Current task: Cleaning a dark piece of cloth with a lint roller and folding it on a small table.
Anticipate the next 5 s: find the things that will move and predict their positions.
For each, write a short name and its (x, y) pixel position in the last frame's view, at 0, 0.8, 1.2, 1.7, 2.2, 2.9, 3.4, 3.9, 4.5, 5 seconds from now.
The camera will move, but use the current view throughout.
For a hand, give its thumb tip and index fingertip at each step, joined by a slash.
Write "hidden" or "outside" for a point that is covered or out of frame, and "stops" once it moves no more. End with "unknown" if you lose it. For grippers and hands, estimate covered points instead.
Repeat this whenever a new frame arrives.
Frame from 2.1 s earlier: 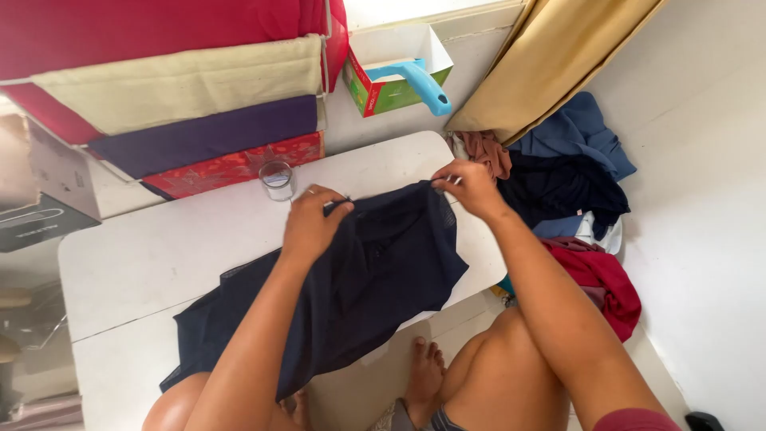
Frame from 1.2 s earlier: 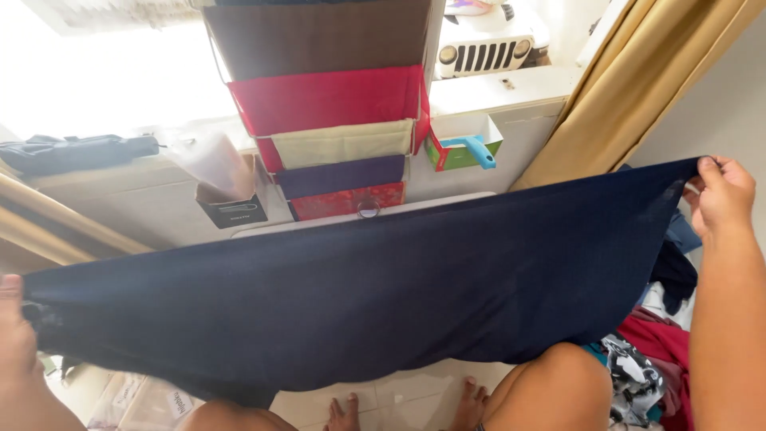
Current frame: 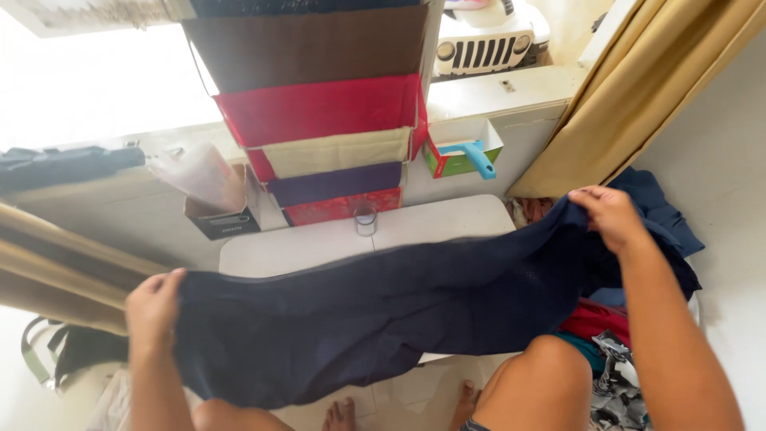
dark navy cloth: (383, 309) (368, 301) (368, 304) (369, 310) (366, 347) (300, 347) (313, 351) (302, 359) (292, 375) (287, 351)
left hand: (176, 272)/(175, 281) (363, 322)/(359, 322) (367, 339)/(364, 339) (356, 355)/(356, 353) (364, 419)/(359, 414) (63, 328)/(53, 314) (118, 284)/(114, 278) (115, 262)/(111, 259) (121, 258)/(117, 257) (114, 268)/(107, 264)
right hand: (576, 197)/(571, 197) (369, 318)/(372, 317) (374, 331)/(375, 335) (385, 317)/(364, 348) (363, 319)/(379, 326) (475, 318)/(486, 299) (496, 355)/(494, 328) (473, 405)/(481, 366) outside/(500, 390) (465, 351)/(453, 340)

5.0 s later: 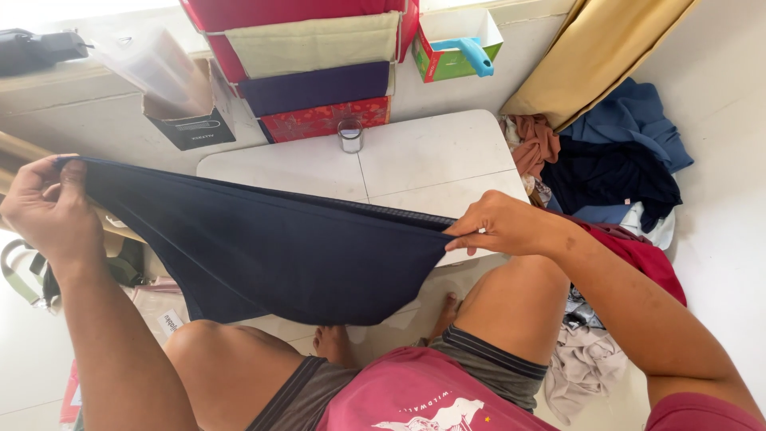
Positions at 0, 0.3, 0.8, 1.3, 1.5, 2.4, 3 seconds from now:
dark navy cloth: (275, 251) (278, 251) (278, 250) (281, 262) (291, 257) (360, 284) (382, 279)
left hand: (79, 165)/(69, 160) (73, 167)/(62, 166) (95, 175)/(88, 167) (103, 173)/(98, 169) (110, 177)/(105, 175) (162, 319)/(166, 320) (194, 285)/(198, 287)
right hand: (456, 251)/(445, 242) (464, 250)/(459, 230) (466, 255)/(474, 230) (455, 298)/(458, 282) (468, 250)/(473, 243) (551, 262)/(555, 256) (574, 247)/(588, 246)

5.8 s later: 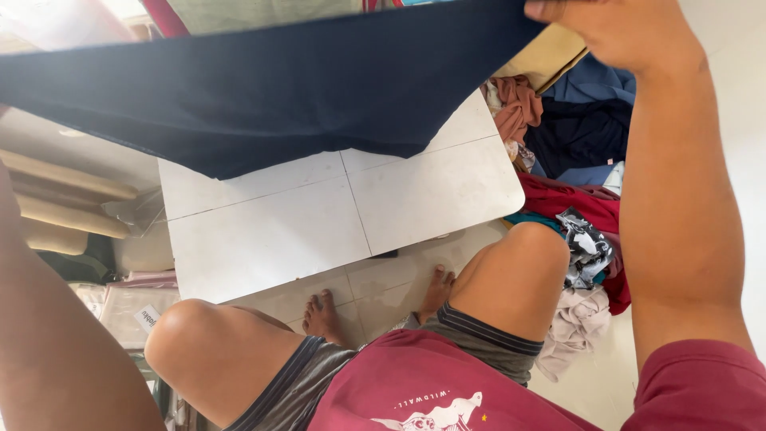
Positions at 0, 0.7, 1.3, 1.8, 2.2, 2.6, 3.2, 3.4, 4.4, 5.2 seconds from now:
dark navy cloth: (287, 90) (339, 209) (343, 201) (348, 189) (347, 185) (344, 183) (342, 180) (341, 181) (340, 196) (338, 210)
left hand: (15, 97)/(22, 81) (218, 292)/(221, 289) (272, 241)/(274, 224) (298, 183)/(295, 175) (294, 170)/(288, 161) (267, 155)/(265, 136) (261, 159)/(258, 140) (260, 160)/(257, 141) (232, 154)/(234, 137) (192, 196)/(188, 186)
right hand: (543, 22)/outside (464, 253)/(460, 244) (442, 165)/(441, 142) (426, 112)/(427, 109) (421, 108)/(418, 102) (411, 110)/(413, 111) (409, 94)/(418, 98) (417, 86)/(416, 86) (412, 127)/(414, 117) (453, 141)/(452, 132)

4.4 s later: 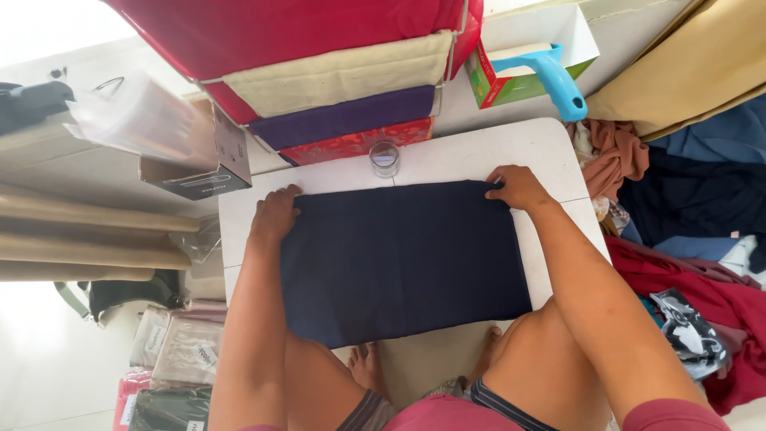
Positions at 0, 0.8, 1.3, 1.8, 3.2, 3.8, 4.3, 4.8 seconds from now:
dark navy cloth: (401, 261) (405, 306) (416, 346) (436, 383) (393, 270) stops
blue lint roller: (541, 65) (541, 65) (541, 65) (541, 65) (541, 65) (541, 65) (589, 4) (528, 265)
left hand: (295, 211)/(297, 193) (258, 298)/(254, 286) (238, 350)/(233, 340) (226, 388)/(220, 373) (322, 253)/(302, 201) (327, 234)/(278, 182) (320, 265)/(305, 225) (313, 284)/(307, 254)
right hand: (487, 195)/(490, 183) (546, 245)/(544, 233) (612, 286)/(614, 276) (683, 294)/(687, 276) (443, 210)/(460, 163) (466, 189)/(487, 147) (585, 72)/(626, 14) (536, 310)/(539, 288)

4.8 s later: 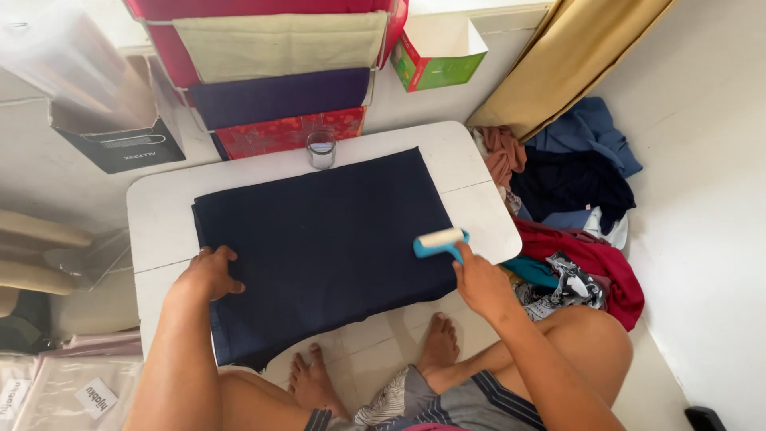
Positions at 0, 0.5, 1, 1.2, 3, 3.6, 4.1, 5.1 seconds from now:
blue lint roller: (444, 244) (412, 156) (455, 276) (435, 223) (379, 193) (371, 276) (326, 180) (286, 289)
left hand: (240, 289)/(231, 260) (238, 280)/(225, 265) (235, 278)/(222, 264) (236, 278)/(222, 262) (315, 285)/(309, 255) (229, 310)/(232, 274) (219, 314)/(228, 276) (213, 287)/(212, 275)
right hand: (457, 264)/(456, 249) (422, 169)/(422, 153) (472, 297)/(467, 276) (448, 242)/(447, 226) (391, 209)/(394, 192) (384, 303)/(378, 282) (333, 201)/(333, 183) (309, 292)/(289, 290)

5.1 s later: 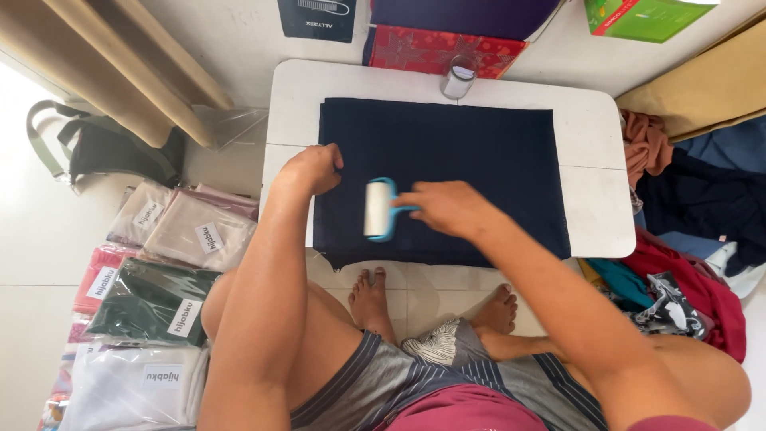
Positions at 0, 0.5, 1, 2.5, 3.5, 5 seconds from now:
blue lint roller: (385, 210) (425, 204) (538, 208) (523, 174) (425, 174) (397, 146)
left hand: (333, 180)/(334, 170) (370, 166)/(373, 150) (314, 163)/(310, 143) (335, 169)/(342, 161) (336, 194)/(342, 150) (331, 186)/(319, 161)
right hand: (418, 216)/(400, 207) (464, 214)/(447, 203) (575, 213)/(552, 200) (560, 174)/(537, 169) (471, 181)/(439, 170) (437, 152)/(408, 142)

